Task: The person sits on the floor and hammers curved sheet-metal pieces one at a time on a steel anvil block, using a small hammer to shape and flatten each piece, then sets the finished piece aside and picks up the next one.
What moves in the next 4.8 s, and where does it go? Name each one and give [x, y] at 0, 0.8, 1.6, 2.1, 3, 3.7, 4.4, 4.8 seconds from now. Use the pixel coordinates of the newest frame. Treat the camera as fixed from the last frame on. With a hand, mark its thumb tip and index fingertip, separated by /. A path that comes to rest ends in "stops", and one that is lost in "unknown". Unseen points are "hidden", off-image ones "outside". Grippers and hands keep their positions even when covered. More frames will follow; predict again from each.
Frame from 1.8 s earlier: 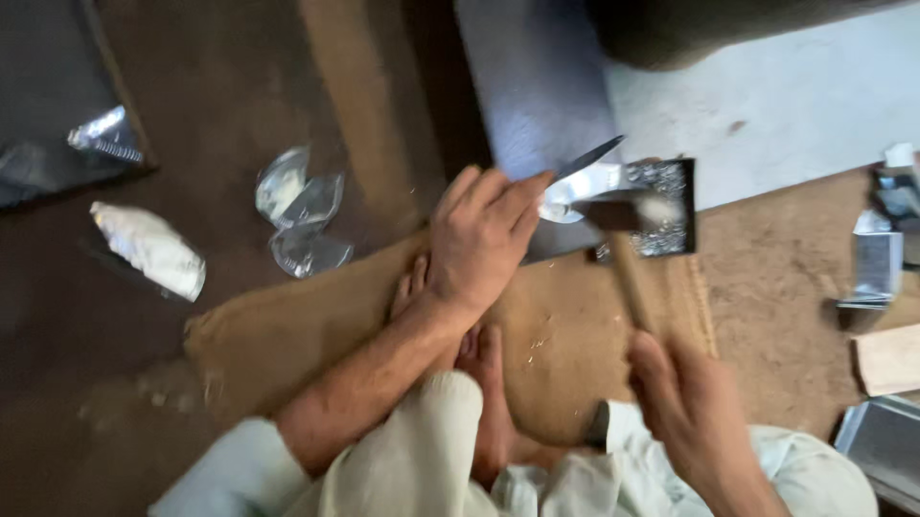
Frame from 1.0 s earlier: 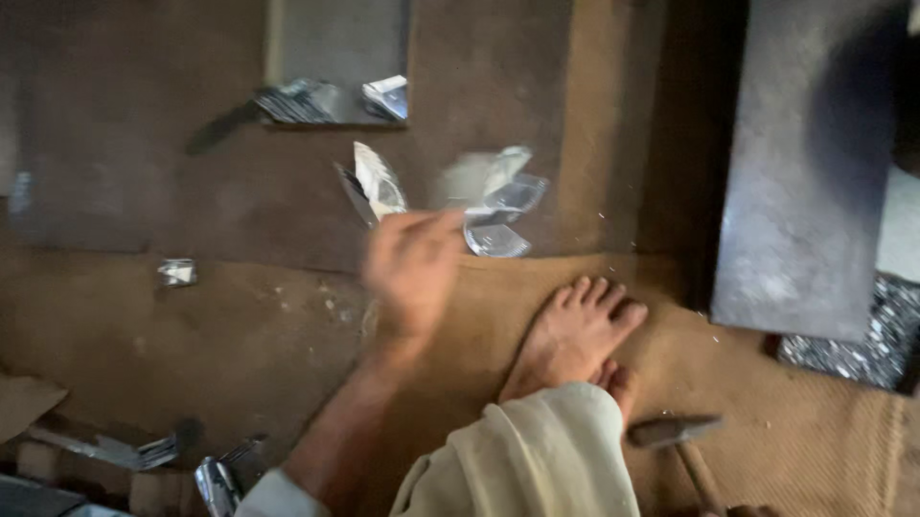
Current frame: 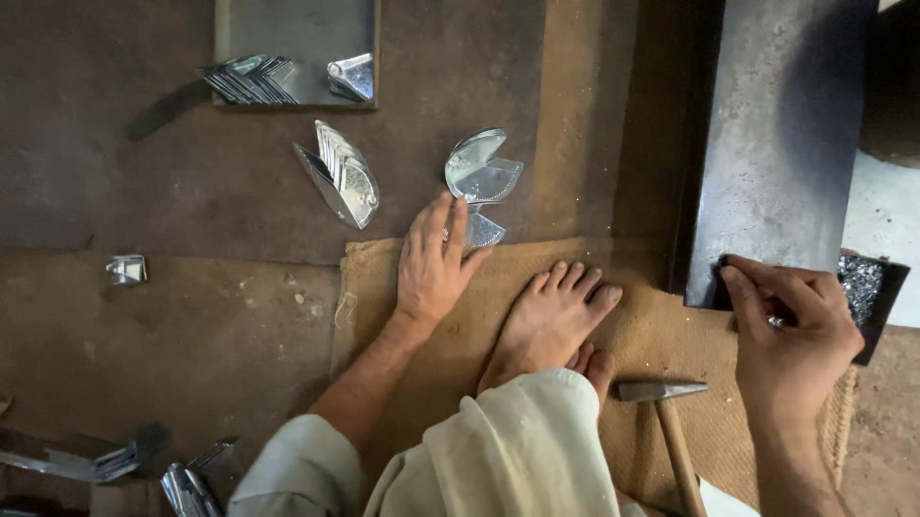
small wooden-handled hammer: [670, 428] [741, 442] [818, 361] outside [692, 419] [708, 426] [690, 433] [767, 375]
curved folded sheet-metal piece: [477, 228] [650, 273] [672, 283] [673, 268] [468, 229] [596, 187] [709, 224] [716, 235]
left hand: [496, 237]/[467, 182] [644, 243]/[638, 231] [684, 252]/[671, 247] [697, 243]/[679, 229] [468, 217]/[461, 207] [571, 187]/[563, 184] [674, 233]/[663, 236] [684, 247]/[674, 244]
right hand: [730, 271]/[741, 257] outside/[720, 512] [809, 457]/[783, 481] [840, 470]/[824, 481] [697, 477]/[688, 457] [724, 354]/[732, 354] [679, 493]/[689, 486] [772, 474]/[752, 490]

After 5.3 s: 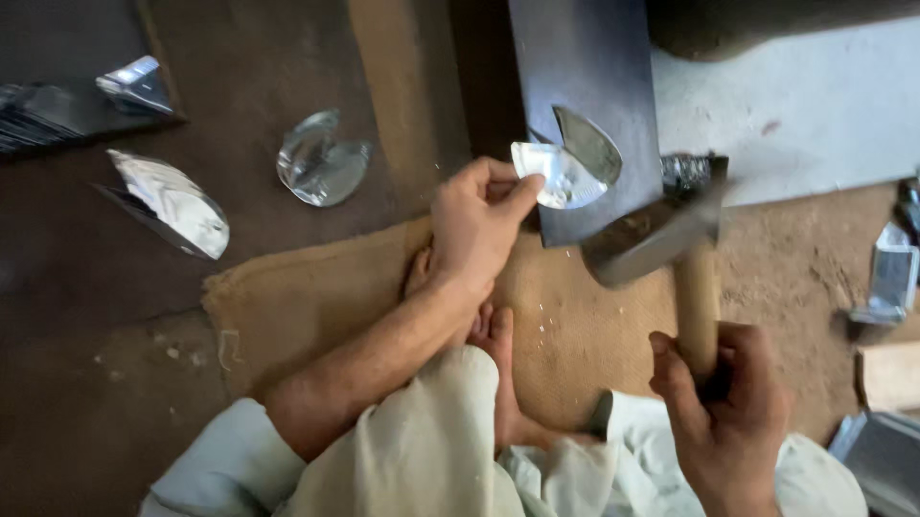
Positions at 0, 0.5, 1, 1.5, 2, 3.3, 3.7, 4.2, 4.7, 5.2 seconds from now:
small wooden-handled hammer: [687, 273] [630, 320] [589, 367] [589, 367] [610, 352] [636, 241] [582, 347] [588, 353] [588, 353] [595, 363]
curved folded sheet-metal piece: [568, 162] [573, 151] [576, 174] [572, 103] [612, 160] [616, 175] [217, 196] [151, 193] [165, 206] [165, 206]
curved folded sheet-metal piece: [322, 159] [322, 159] [322, 159] [322, 159] [322, 159] [322, 159] [322, 159] [322, 159] [320, 162] [499, 199]
left hand: [536, 180]/[525, 184] [558, 152]/[536, 137] [520, 166]/[514, 155] [534, 143]/[526, 138] [564, 167]/[555, 164] [569, 178]/[563, 173] [232, 245]/[223, 233] [264, 230]/[213, 202] [290, 178]/[277, 179] [466, 187]/[461, 189]
right hand: [662, 352]/[669, 352] [645, 377]/[634, 388] [616, 337]/[613, 333] [622, 227]/[624, 229] [617, 432]/[611, 420] [659, 334]/[665, 354] [522, 307]/[512, 270] [600, 298]/[594, 291] [576, 205]/[584, 191] [593, 402]/[618, 388]

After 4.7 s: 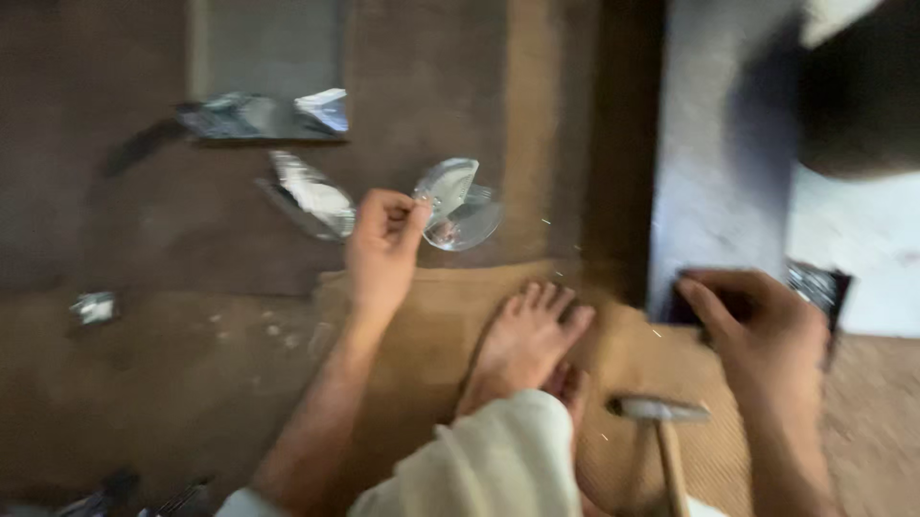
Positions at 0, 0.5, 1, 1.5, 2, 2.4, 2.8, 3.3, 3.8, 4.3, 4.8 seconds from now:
small wooden-handled hammer: [667, 442] [663, 455] [761, 402] [831, 410] [751, 342] outside [731, 442] [718, 447] stops
curved folded sheet-metal piece: [454, 198] [606, 265] [639, 296] [640, 295] [643, 297] [661, 289] [693, 258] [691, 265] [691, 265] [632, 244] [636, 200]
left hand: [430, 207]/[418, 205] [582, 248]/[574, 249] [613, 278]/[604, 277] [614, 276]/[602, 276] [620, 278]/[606, 275] [636, 266]/[621, 264] [655, 259]/[619, 260] [552, 338]/[573, 307] [654, 214]/[598, 175] [595, 235]/[588, 222] [588, 222]/[586, 229]
right hand: [686, 289]/[696, 277] [651, 496]/[681, 490] [750, 511]/outside [778, 494]/[761, 503] [750, 453]/[756, 476] [800, 477]/[812, 490] [713, 508]/outside [891, 230]/[896, 221] outside [666, 436]/[662, 416] [680, 294]/[688, 284]

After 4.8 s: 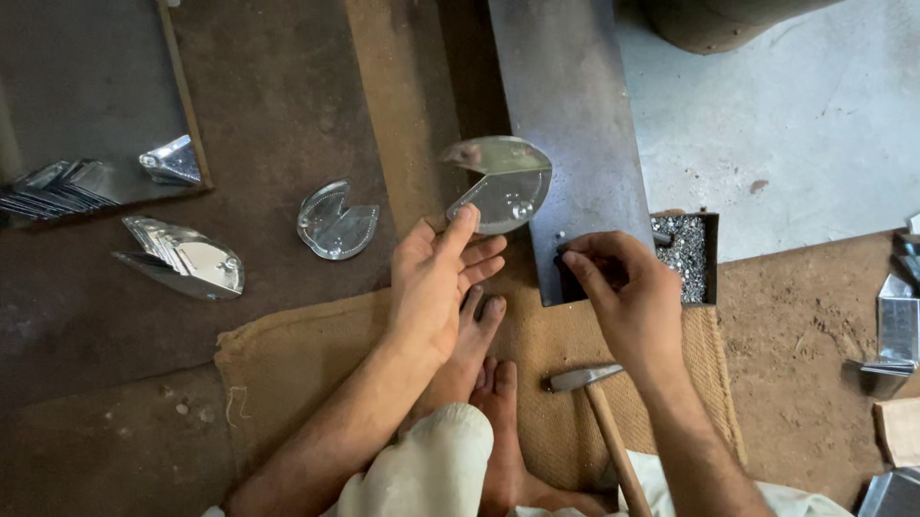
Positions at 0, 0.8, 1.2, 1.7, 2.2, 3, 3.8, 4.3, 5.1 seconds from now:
small wooden-handled hammer: [601, 414] [601, 414] [608, 410] [615, 300] [820, 416] [603, 416] [603, 416] [630, 401] [787, 314]
curved folded sheet-metal piece: [503, 184] [530, 198] [560, 224] [559, 226] [572, 224] [547, 206] [585, 173] [610, 226] [612, 230]
left hand: [468, 214]/[472, 220] [500, 225]/[495, 226] [524, 237]/[513, 238] [535, 236]/[515, 234] [541, 227]/[522, 221] [510, 208]/[508, 195] [547, 195]/[544, 187] [569, 225]/[564, 214] [570, 233]/[568, 226]
right hand: [570, 262]/[576, 251] [635, 278]/[634, 276] [620, 491]/[626, 465] [654, 394]/[652, 416] [678, 400]/[677, 402] [628, 362]/[623, 356] [585, 278]/[599, 249] [635, 477]/[627, 460] [713, 420]/[708, 417]

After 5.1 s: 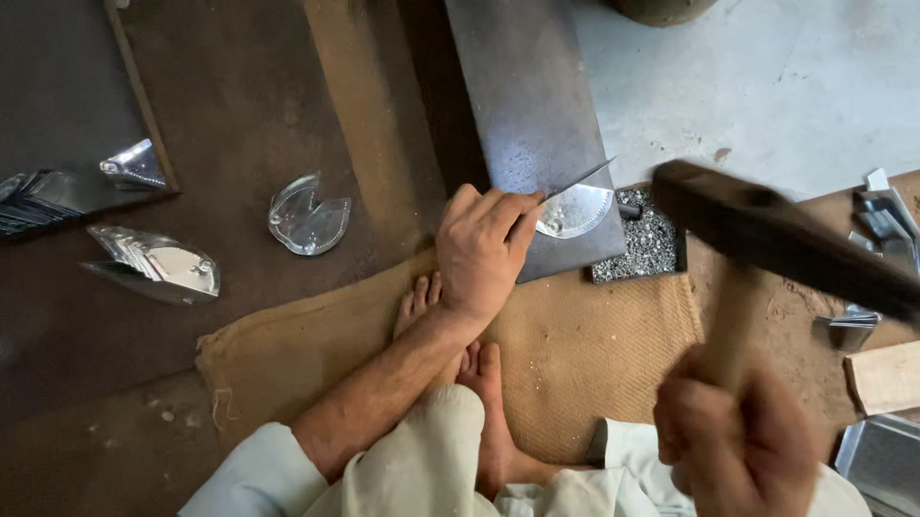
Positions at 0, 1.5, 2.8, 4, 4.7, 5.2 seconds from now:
small wooden-handled hammer: [747, 273] [583, 357] [590, 371] [592, 274] [599, 271] [771, 366]
curved folded sheet-metal piece: [574, 204] [148, 256] [156, 270] stops
curved folded sheet-metal piece: [308, 215] [308, 215] [384, 250] [509, 257] [512, 251] [506, 247]
left hand: [537, 212]/[534, 204] [255, 262]/[208, 241] [346, 248]/[343, 231] [496, 241]/[492, 242] [504, 238]/[491, 230] [500, 233]/[481, 224]
right hand: [684, 382]/[681, 380] [656, 258]/[651, 250] [618, 426]/[640, 419] [633, 371]/[638, 404] [641, 367]/[645, 385] [641, 368]/[649, 379]

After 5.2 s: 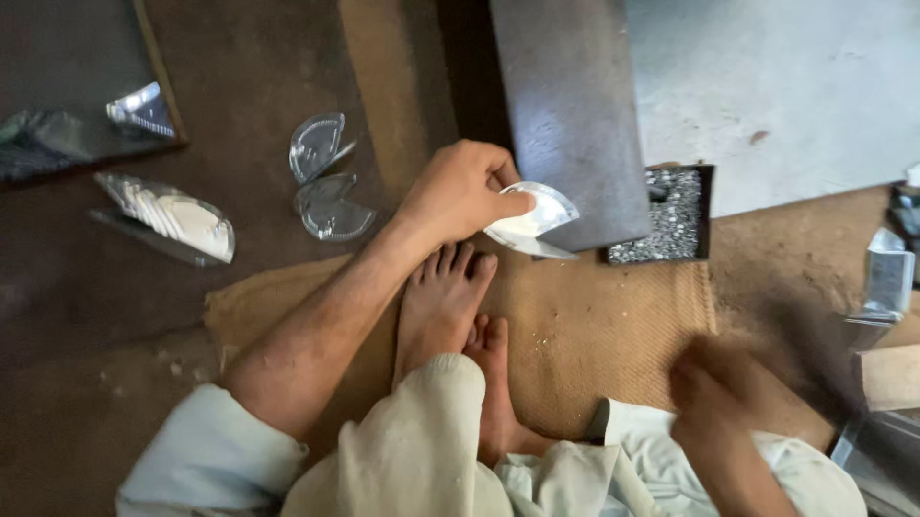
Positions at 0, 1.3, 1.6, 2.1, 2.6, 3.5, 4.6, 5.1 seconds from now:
small wooden-handled hammer: [798, 359] [589, 369] [589, 369] [596, 365] [649, 306] [648, 301] [597, 367] [597, 367]
curved folded sheet-metal piece: [532, 220] [560, 155] [560, 155] [548, 164] [569, 192] [573, 202] [567, 182] [482, 111]
curved folded sheet-metal piece: [319, 146] [324, 142] [299, 120] [308, 124] stops
left hand: [528, 205]/[508, 195] [311, 128]/[287, 114] [293, 106]/[258, 88] [512, 172]/[504, 179] [531, 197]/[524, 200] [543, 201]/[522, 199] [552, 192]/[539, 167] [465, 150]/[467, 137]
right hand: [658, 352]/[665, 363] [574, 338]/[566, 326] [584, 260]/[591, 251] [587, 401]/[629, 365] [670, 401]/[648, 408] [640, 370]/[657, 395] [620, 378]/[611, 376] [586, 232]/[595, 220]

